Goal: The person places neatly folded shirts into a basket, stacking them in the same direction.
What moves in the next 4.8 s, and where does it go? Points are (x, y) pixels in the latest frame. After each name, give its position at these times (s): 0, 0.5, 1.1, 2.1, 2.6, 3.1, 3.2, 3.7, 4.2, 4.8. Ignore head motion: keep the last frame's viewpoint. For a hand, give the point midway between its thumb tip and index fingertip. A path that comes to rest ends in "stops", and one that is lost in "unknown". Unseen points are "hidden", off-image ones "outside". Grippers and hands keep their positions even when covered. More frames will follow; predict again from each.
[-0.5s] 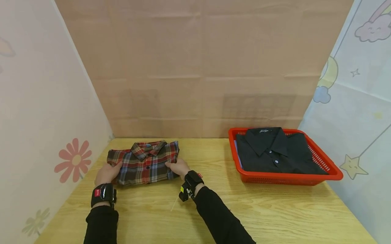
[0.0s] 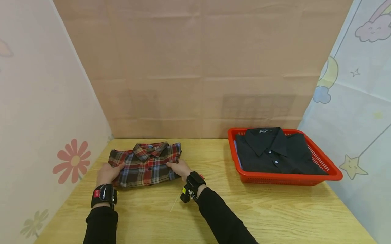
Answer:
folded red plaid shirt: (145, 166) (148, 165) (150, 159) (165, 148) (171, 147) (180, 146) (181, 146) (194, 145) stops
left hand: (117, 168) (122, 164) (125, 157) (138, 148) (145, 147) (153, 144) (155, 144) (169, 141) (171, 140) (171, 136)
right hand: (174, 163) (174, 163) (175, 154) (191, 141) (199, 141) (211, 142) (213, 142) (229, 141) (228, 139) (227, 138)

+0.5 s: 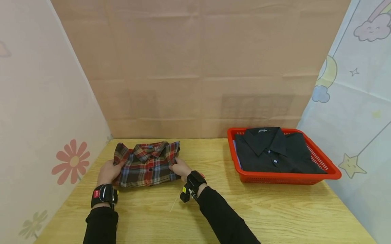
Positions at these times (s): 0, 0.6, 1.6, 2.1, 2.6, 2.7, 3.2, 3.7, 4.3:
folded red plaid shirt: (147, 165) (149, 160) (164, 148) (171, 147) (179, 146) (181, 146) (193, 145) stops
left hand: (121, 165) (125, 157) (138, 148) (144, 147) (152, 145) (155, 144) (168, 141) (170, 140) (170, 137)
right hand: (173, 163) (175, 154) (190, 141) (198, 141) (210, 142) (213, 142) (228, 141) (227, 139) (227, 138)

